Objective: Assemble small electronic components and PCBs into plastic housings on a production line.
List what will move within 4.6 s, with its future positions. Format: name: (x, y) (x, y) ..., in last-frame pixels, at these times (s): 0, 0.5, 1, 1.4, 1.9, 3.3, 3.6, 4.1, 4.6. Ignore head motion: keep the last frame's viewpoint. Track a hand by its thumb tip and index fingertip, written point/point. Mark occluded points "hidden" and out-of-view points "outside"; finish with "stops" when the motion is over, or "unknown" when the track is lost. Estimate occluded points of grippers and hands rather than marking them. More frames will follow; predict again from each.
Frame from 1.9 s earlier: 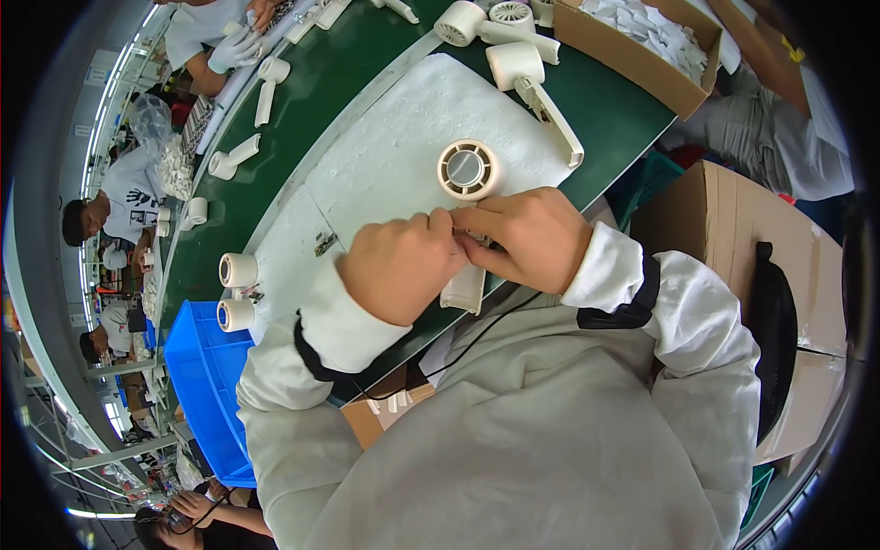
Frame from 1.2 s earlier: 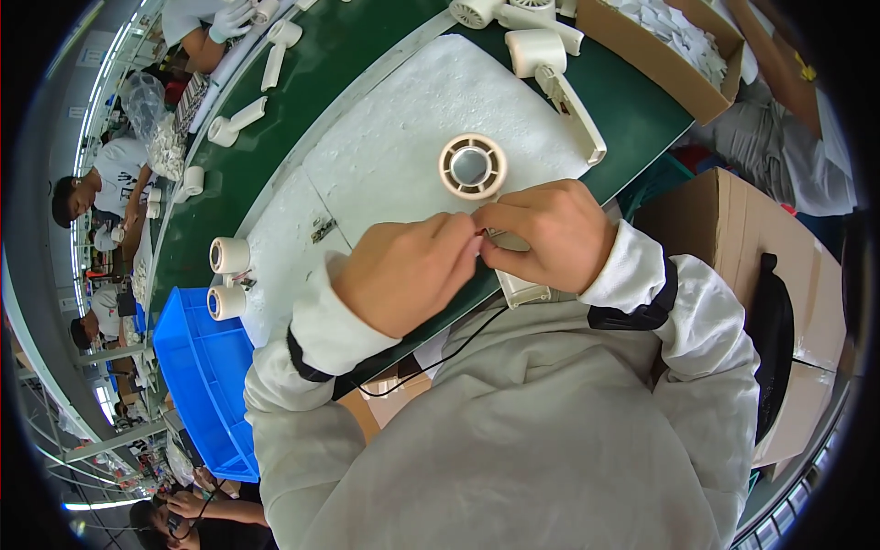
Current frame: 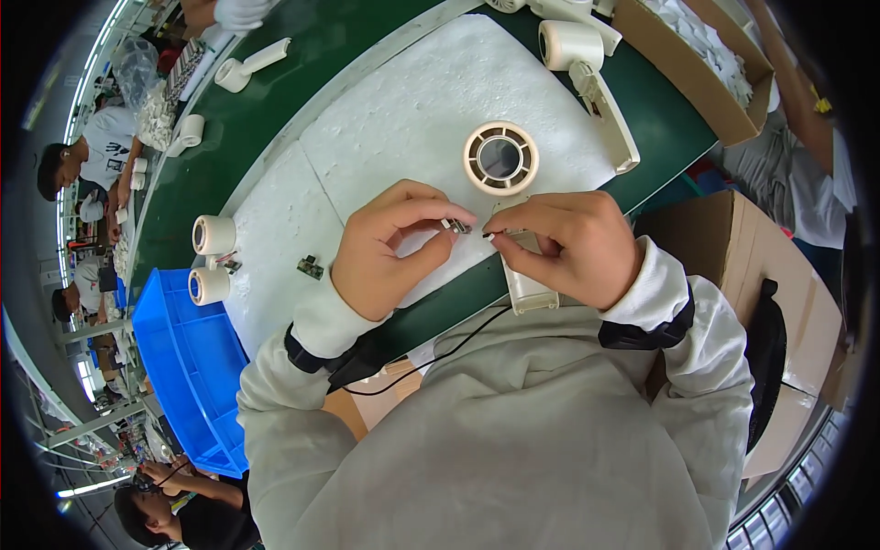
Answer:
cream handheld fan housing: (510, 206) (528, 220) (538, 218) (528, 224) (522, 227) (536, 219) (531, 218) (528, 226) (526, 211)
small green circuit board: (458, 225) (458, 207) (466, 215) (467, 234) (458, 236) (484, 230) (483, 235) (487, 244) (474, 217)
left hand: (444, 232)/(465, 203) (442, 235)/(465, 210) (463, 245)/(473, 197) (474, 259)/(472, 224) (472, 258)/(465, 224) (466, 250)/(483, 218) (465, 254)/(486, 222) (468, 262)/(491, 234) (461, 236)/(478, 206)

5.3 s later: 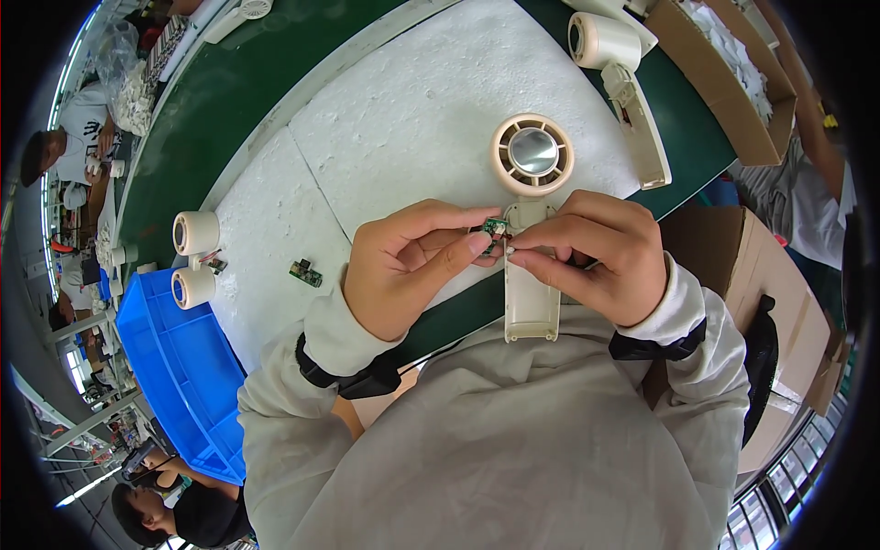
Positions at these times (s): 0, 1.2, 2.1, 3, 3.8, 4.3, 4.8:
cream handheld fan housing: (531, 214) (545, 219) (546, 181) outside stops
cream handheld fan housing: (239, 16) (239, 16) (239, 16) outside outside (552, 182) (560, 194)
small green circuit board: (494, 232) (501, 240) (443, 155) hidden hidden hidden hidden
left hand: (475, 246)/(494, 214) (474, 258)/(502, 228) (445, 212)/(453, 148) outside outside (478, 193)/(472, 155) (489, 225)/(466, 218)
right hand: (530, 266)/(522, 243) (519, 258)/(516, 243) (529, 242)/(536, 226) (496, 272)/(504, 260) (506, 237)/(492, 204) (525, 188)/(518, 131) (513, 223)/(498, 193)

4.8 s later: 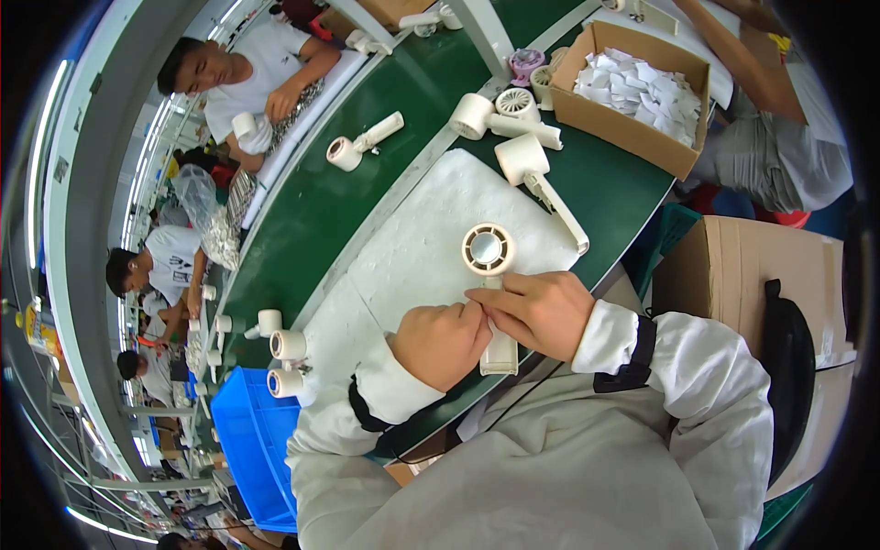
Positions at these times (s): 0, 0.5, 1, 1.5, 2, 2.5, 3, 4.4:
cream handheld fan housing: (494, 286) (494, 304) (499, 307) (492, 308) (495, 302) (489, 280) (477, 288) (472, 278)
small green circuit board: hidden hidden hidden (366, 371) (422, 335) (432, 298) (430, 302) (473, 302)
left hand: (483, 321)/(468, 320) (479, 331)/(464, 333) (406, 331)/(398, 310) (368, 379)/(366, 353) (412, 347)/(415, 335) (426, 306)/(425, 292) (426, 309)/(425, 297) (491, 317)/(486, 290)
right hand: (495, 315)/(478, 297) (501, 332)/(498, 320) (499, 332)/(499, 323) (501, 330)/(496, 323) (514, 329)/(500, 324) (506, 320)/(493, 312) (507, 323)/(488, 312) (521, 305)/(508, 293)

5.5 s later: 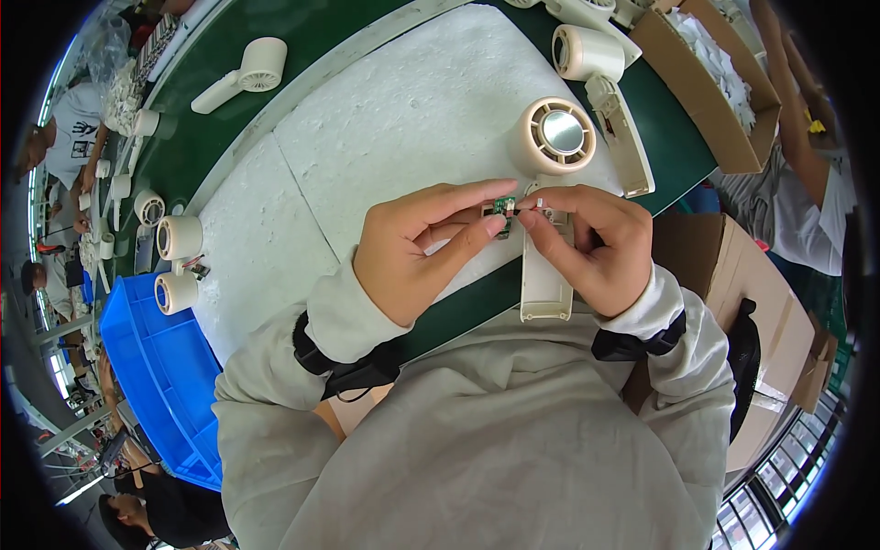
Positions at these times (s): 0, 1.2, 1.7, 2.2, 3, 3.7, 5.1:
cream handheld fan housing: (550, 192) (541, 206) (540, 190) (537, 205) (540, 199) (544, 203) (558, 211)
small green circuit board: (502, 213) (508, 245) (506, 207) (493, 203) (506, 212) (518, 219) (509, 230)
left hand: (490, 231)/(507, 191) (484, 253)/(509, 230) (487, 223)/(503, 198) (481, 214)/(494, 187) (484, 229)/(505, 195) (483, 235)/(517, 212) (489, 238)/(513, 215)
right hand: (534, 225)/(532, 201) (525, 257)/(529, 231) (527, 232)/(527, 206) (525, 239)/(511, 223) (538, 227)/(535, 207) (545, 233)/(536, 220) (539, 234)/(539, 220)

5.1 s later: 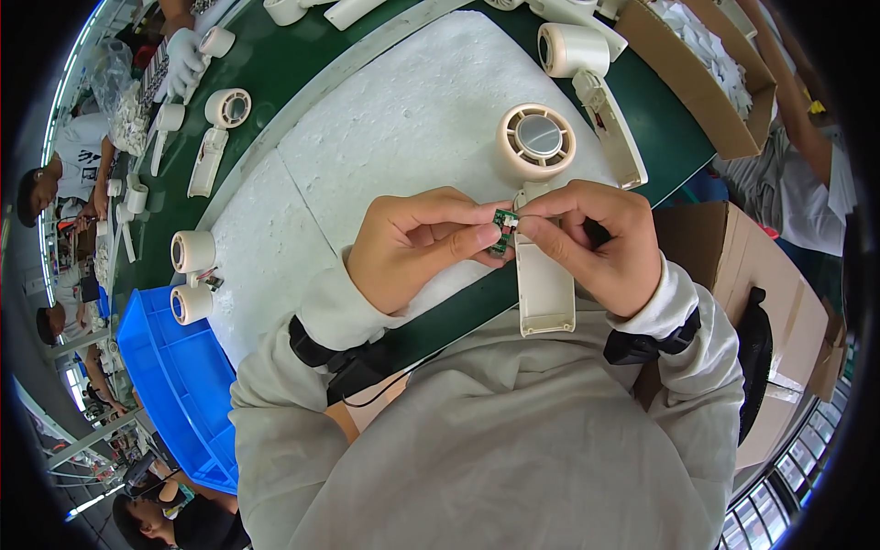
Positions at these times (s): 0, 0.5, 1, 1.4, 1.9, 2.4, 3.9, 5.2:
cream handheld fan housing: (539, 203) (543, 201) (423, 76) outside stops
cream handheld fan housing: (357, 7) (357, 7) (357, 7) (357, 7) outside (421, 160) (482, 264) (471, 261)
small green circuit board: (505, 228) (500, 234) (349, 94) hidden hidden hidden hidden hidden
left hand: (485, 237)/(508, 213) (485, 248)/(506, 219) (367, 113)/(369, 80) (375, 1)/outside (395, 1)/outside (399, 201)/(354, 205) (180, 303)/(169, 299) (166, 334)/(166, 321)
right hand: (535, 231)/(535, 216) (524, 233)/(525, 220) (535, 200)/(530, 172) (498, 241)/(502, 228) (506, 246)/(509, 238) (483, 197)/(463, 165) (490, 246)/(478, 236) (479, 257)/(469, 244)

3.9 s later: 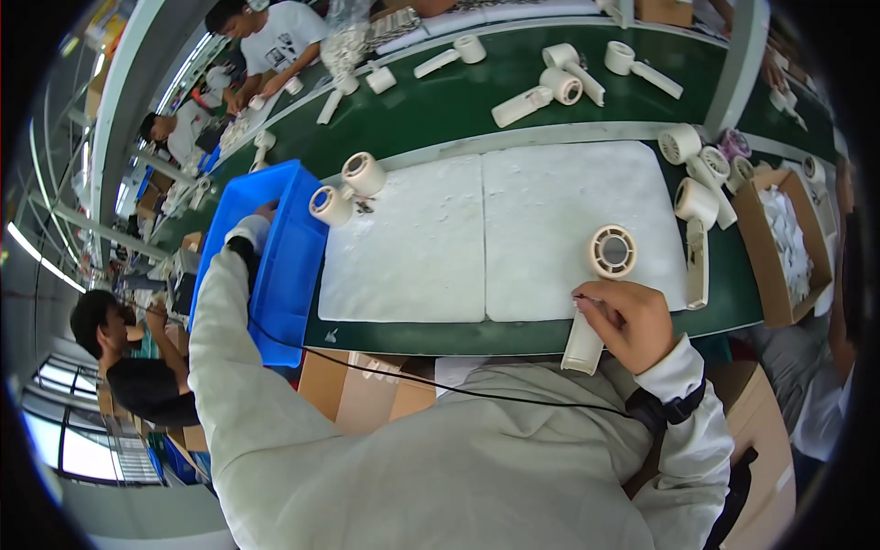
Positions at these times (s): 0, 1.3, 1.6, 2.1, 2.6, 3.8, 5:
cream handheld fan housing: (602, 289) (585, 291) (591, 291) (589, 290) (584, 290) (582, 277) (614, 288)
bunch of green circuit boards: hidden hidden hidden hidden (232, 182) (468, 230) (493, 224)
small green circuit board: hidden hidden hidden hidden hidden (483, 199) (594, 279)
left hand: (289, 209)/(278, 201) (252, 223)/(259, 215) (242, 227)/(250, 221) (257, 216)/(259, 205) (245, 175)/(247, 160) (472, 208)/(498, 192) (584, 287)/(597, 262)
right hand: (589, 305)/(585, 294) (581, 306)/(579, 294) (582, 306)/(582, 296) (586, 307)/(584, 296) (582, 308)/(581, 295) (592, 297)/(592, 288) (613, 293)/(614, 278)

